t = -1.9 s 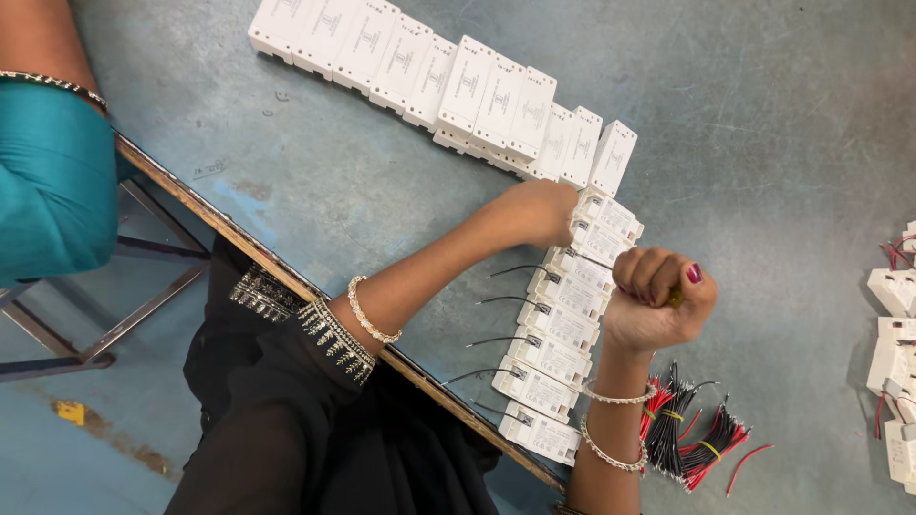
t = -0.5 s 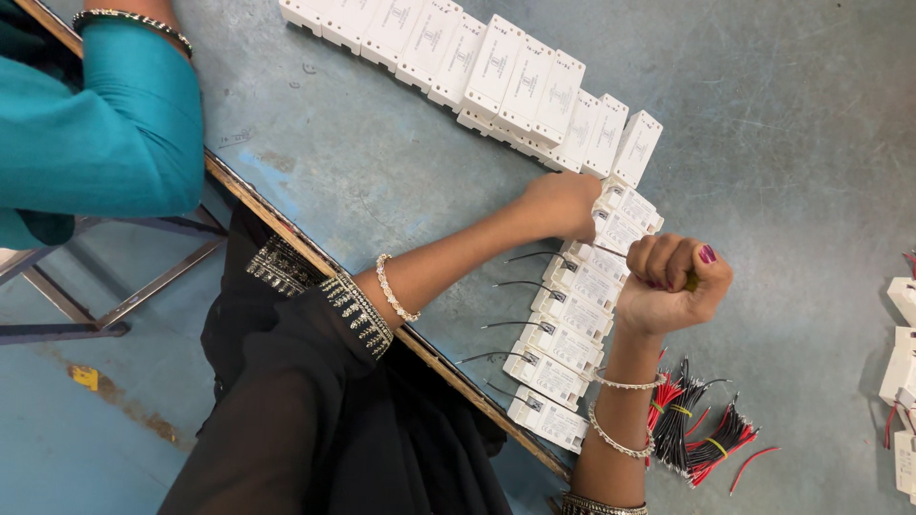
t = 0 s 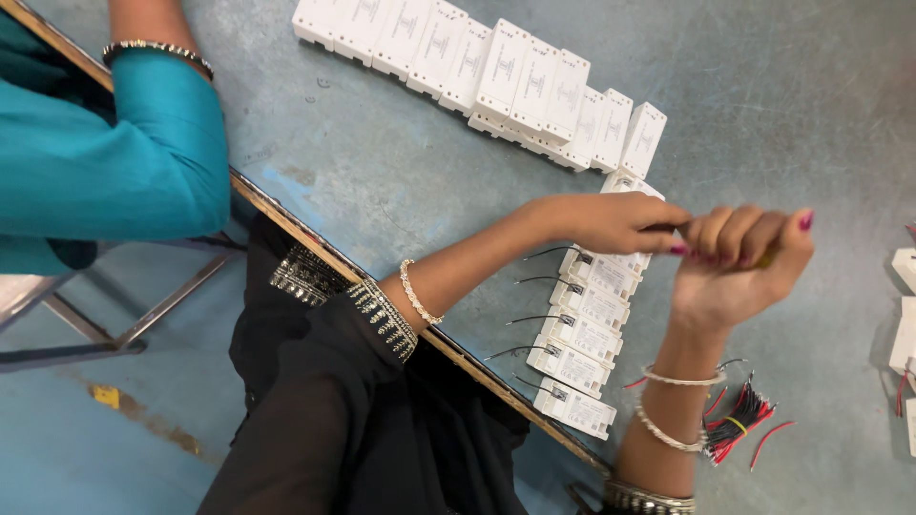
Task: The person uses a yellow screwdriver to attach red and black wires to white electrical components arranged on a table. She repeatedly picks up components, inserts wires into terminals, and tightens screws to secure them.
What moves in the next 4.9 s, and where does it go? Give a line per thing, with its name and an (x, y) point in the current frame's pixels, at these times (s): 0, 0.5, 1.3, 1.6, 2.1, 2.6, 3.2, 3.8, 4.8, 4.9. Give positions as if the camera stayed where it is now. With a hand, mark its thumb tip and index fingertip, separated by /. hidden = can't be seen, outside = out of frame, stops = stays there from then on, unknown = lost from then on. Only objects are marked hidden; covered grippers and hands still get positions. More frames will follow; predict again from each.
yellow screwdriver: (744, 250) (683, 80) (668, 56) (659, 68) (452, 347) (560, 377) (694, 391) (748, 443) (754, 428) (791, 447)
white electrical component: (575, 409) (575, 409) (575, 409) (575, 409) (575, 409) (612, 345) stops
white electrical component: (623, 221) (624, 217) (695, 292) (577, 487) (549, 510) (580, 415) (569, 417) stops
white electrical component: (634, 189) (635, 194) (709, 266) (588, 454) (556, 473) (596, 386) (585, 383) stops
white electrical component: (568, 366) (568, 366) (568, 366) (568, 366) (568, 366) (600, 308) stops
white electrical component: (581, 335) (581, 335) (581, 335) (581, 335) (581, 335) (608, 275) stops
white electrical component: (590, 305) (590, 305) (590, 305) (590, 305) (590, 305) (615, 246) stops
white electrical component: (600, 276) (600, 276) (600, 276) (600, 276) (600, 276) (618, 213) stops
white electrical component: (613, 257) (613, 257) (613, 257) (613, 257) (613, 257) (630, 187) stops
bundle of black wires: (694, 395) (694, 395) (694, 395) (694, 395) (694, 395) (694, 395) (682, 380) (712, 408) (697, 413) (697, 413)
left hand: (686, 246)/(697, 234) (646, 85)/(650, 128) (627, 73)/(631, 110) (637, 69)/(633, 109) (427, 358)/(440, 390) (532, 408)/(529, 414) (682, 407)/(659, 403) (726, 393)/(716, 381) (624, 332)/(622, 324) (570, 368)/(573, 359)
right hand: (810, 224)/(751, 261) (619, 238)/(637, 184) (694, 327)/(722, 262) (567, 511)/(592, 450) outside/(558, 465) (558, 430)/(609, 381) (683, 382)/(701, 392) (724, 420)/(716, 423) (733, 403)/(731, 412) (766, 414)/(744, 419)

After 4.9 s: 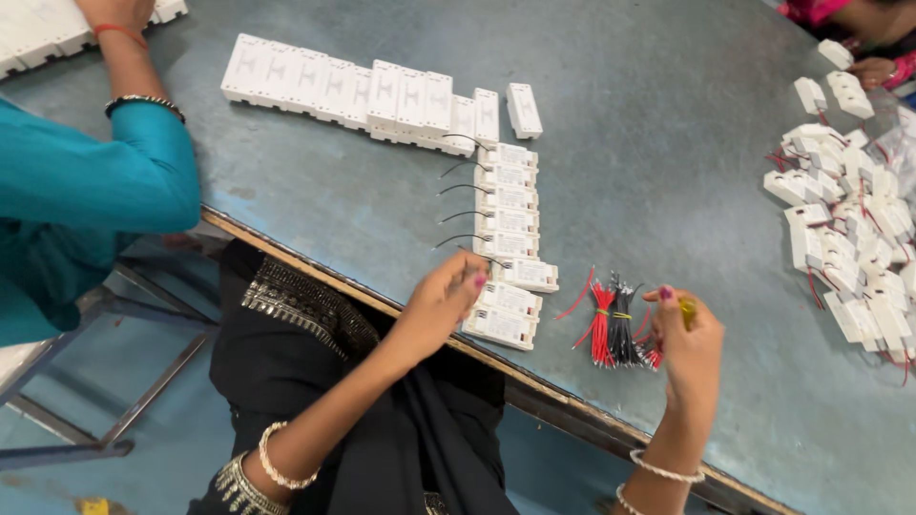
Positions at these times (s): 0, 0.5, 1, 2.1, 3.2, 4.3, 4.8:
yellow screwdriver: (687, 312) (526, 338) (529, 353) (554, 332) (524, 321) (528, 310) (554, 294)
short black wire: (483, 282) (475, 312) hidden (458, 317) (462, 314) (465, 308) (449, 306)
short black wire: hidden (464, 256) hidden (456, 307) (459, 294) (470, 293) (460, 256)
left hand: (484, 284)/(489, 280) (461, 268)/(473, 271) (424, 235)/(434, 238) (464, 323)/(459, 322) (468, 319)/(463, 315) (476, 313)/(473, 309) (442, 254)/(453, 260)
right hand: (659, 291)/(650, 304) (500, 325)/(492, 318) (505, 339)/(498, 361) (585, 305)/(566, 347) (546, 297)/(541, 338) (545, 289)/(543, 329) (581, 262)/(572, 306)

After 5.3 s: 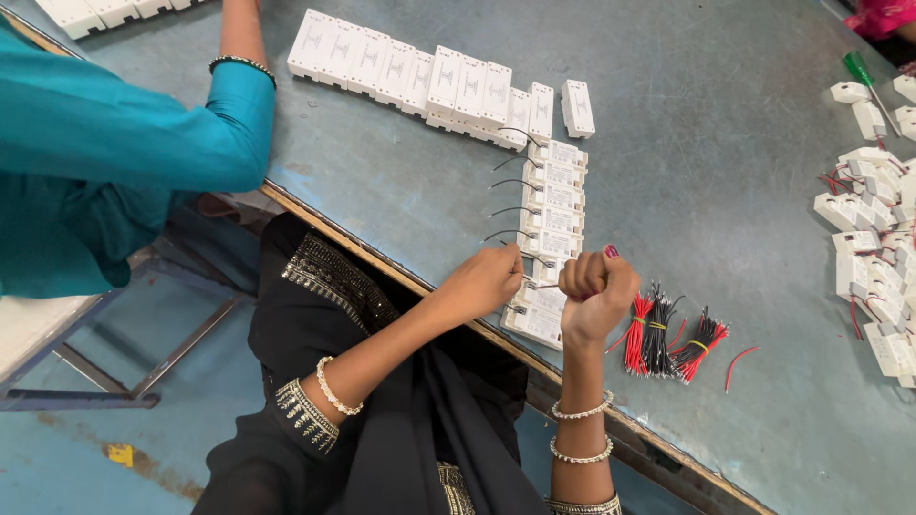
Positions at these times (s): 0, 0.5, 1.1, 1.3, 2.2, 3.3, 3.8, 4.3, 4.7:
yellow screwdriver: (587, 283) (586, 281) (699, 296) (654, 324) (681, 331) (679, 322) (628, 318) (599, 354) (647, 342)
bundle of red wires: (637, 328) (637, 328) (637, 328) (637, 328) (647, 314) (656, 321) (633, 326) stops
small bunch of red wires: hidden hidden hidden hidden hidden (634, 249) (522, 268) (544, 308) (532, 271)
left hand: (516, 273)/(512, 269) (520, 283)/(516, 280) (526, 281)/(520, 275) (530, 273)/(524, 267) (646, 287)/(650, 290) (625, 218)/(630, 210) (532, 211)/(541, 217) (571, 289)/(579, 304) (526, 272)/(522, 284)
right hand: (613, 252)/(605, 293) (609, 250)/(602, 290) (678, 265)/(666, 298) (636, 309)/(654, 320) (654, 308)/(648, 309) (661, 304)/(656, 317) (612, 313)/(628, 314) (568, 340)/(566, 342) (692, 320)/(652, 325)

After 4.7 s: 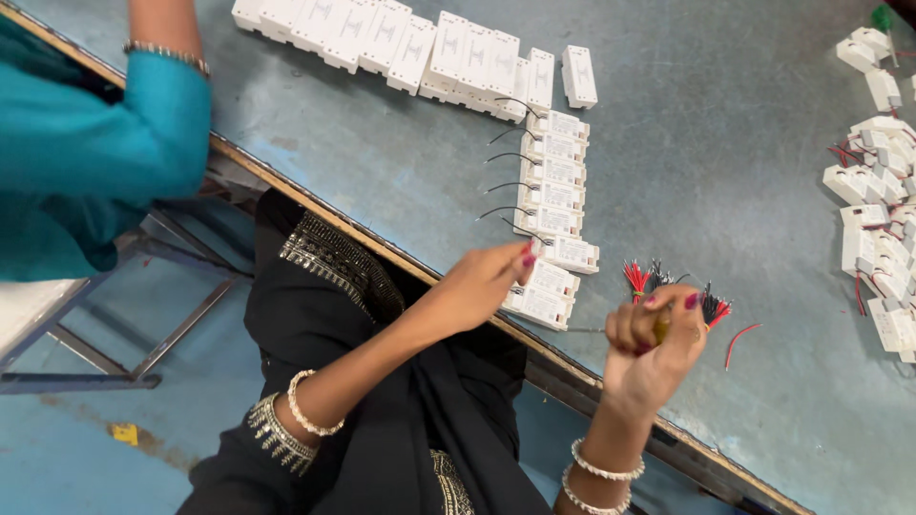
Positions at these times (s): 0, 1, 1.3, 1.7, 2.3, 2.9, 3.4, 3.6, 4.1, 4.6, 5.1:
yellow screwdriver: (647, 330) (568, 292) (573, 293) (573, 291) (579, 289) (631, 248) (589, 261) (583, 258) (577, 258) (586, 256) (609, 232)
small bunch of red wires: (528, 255) (508, 263) (517, 273) (534, 285) (505, 260) (556, 232) (523, 242) (523, 243) (526, 249) (518, 245) (567, 212)
left hand: (521, 256)/(518, 268) (507, 285)/(499, 282) (510, 284)/(496, 284) (510, 295)/(506, 293) (506, 263)/(493, 266) (541, 231)/(541, 222) (517, 259)/(512, 251) (518, 259)/(511, 252) (515, 262)/(507, 255) (520, 253)/(509, 253) (553, 224)/(554, 213)
right hand: (696, 308)/(653, 313) (608, 269)/(574, 284) (613, 268)/(578, 286) (612, 266)/(579, 285) (621, 265)/(586, 283) (680, 217)/(642, 237) (632, 229)/(598, 249) (621, 226)/(590, 250) (607, 228)/(581, 255) (621, 225)/(594, 248) (646, 200)/(616, 224)

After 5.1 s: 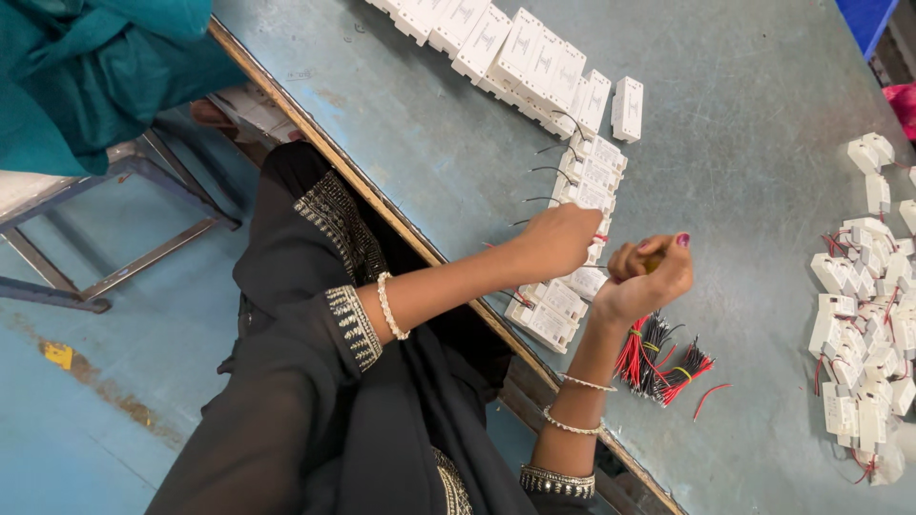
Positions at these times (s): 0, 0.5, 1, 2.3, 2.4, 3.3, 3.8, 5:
yellow screwdriver: (641, 265) (636, 262) (638, 262) (634, 371) (617, 364) (481, 107) (481, 110) (436, 125)
white electrical component: (585, 282) (585, 282) (585, 282) (585, 282) (585, 282) (584, 285) (586, 292) (896, 187)
white electrical component: (541, 323) (541, 323) (541, 323) (541, 323) (541, 323) (562, 328) (565, 337) (882, 198)
white electrical component: (554, 300) (554, 300) (554, 300) (554, 300) (554, 300) (571, 306) (574, 312) (889, 192)
small bunch of red wires: (598, 236) (574, 239) (573, 247) (541, 362) (539, 360) (461, 163) (460, 165) hidden
left hand: (582, 244)/(585, 234) (559, 250)/(555, 250) (562, 258)/(554, 253) (557, 381)/(549, 376) (550, 374)/(547, 375) (483, 156)/(479, 182) (482, 158)/(479, 182) (444, 166)/(445, 176)
right hand: (687, 243)/(649, 259) (677, 238)/(640, 258) (678, 241)/(643, 260) (685, 342)/(640, 361) (682, 345)/(630, 338) (546, 358)/(606, 278) (550, 356)/(590, 293) (725, 157)/(766, 137)

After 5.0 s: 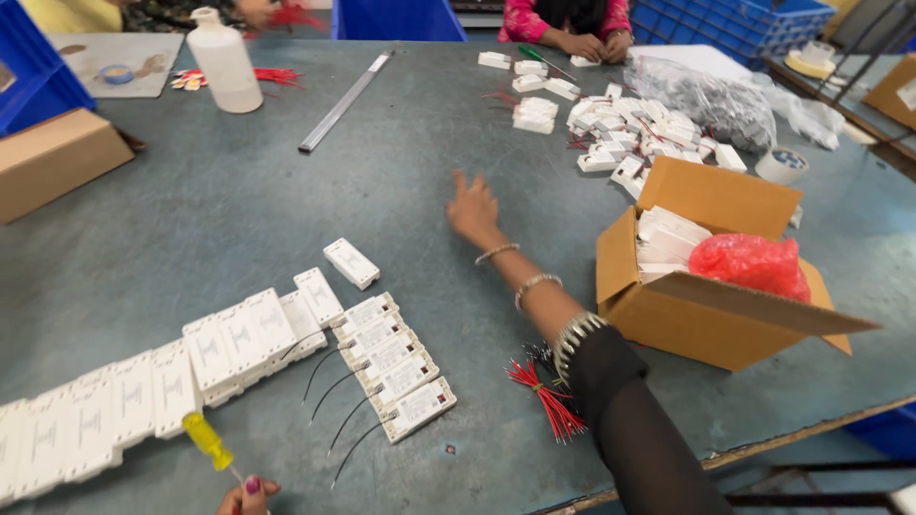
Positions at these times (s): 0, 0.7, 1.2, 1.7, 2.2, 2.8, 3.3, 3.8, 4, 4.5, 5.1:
yellow screwdriver: (213, 448) (225, 443) (400, 431) (514, 445) (475, 483) (466, 493) (466, 490) (458, 445) (448, 447) (443, 449) (441, 451)
white electrical component: (419, 409) (419, 409) (457, 500) outside stops
white electrical component: (401, 381) (401, 381) (440, 475) outside stops
white electrical component: (389, 358) (389, 358) (416, 453) outside stops
white electrical component: (376, 338) (376, 338) (403, 422) (398, 453) stops
white electrical component: (366, 318) (358, 337) (397, 396) (393, 422) stops
small bunch of red wires: hidden hidden (397, 502) (402, 502) (408, 502) (408, 495) (414, 491) (387, 475) (387, 477) (389, 460) (386, 461)
left hand: (254, 466)/(268, 465) (257, 476)/(283, 482) (408, 498)/(417, 499) (418, 486)/(420, 474) (409, 508)/(397, 499) (420, 512)/(410, 508) (425, 509)/(417, 501) (391, 473)/(387, 465) (401, 474)/(389, 468) stops
right hand: (450, 205)/(456, 171) (351, 357)/(355, 317) (409, 402)/(400, 360) (538, 392)/(526, 447) (487, 445)/(493, 487) (472, 457)/(488, 491) (472, 455)/(487, 490) (473, 400)/(479, 441) (458, 404)/(468, 443) (447, 412)/(462, 448) (441, 415)/(459, 450)

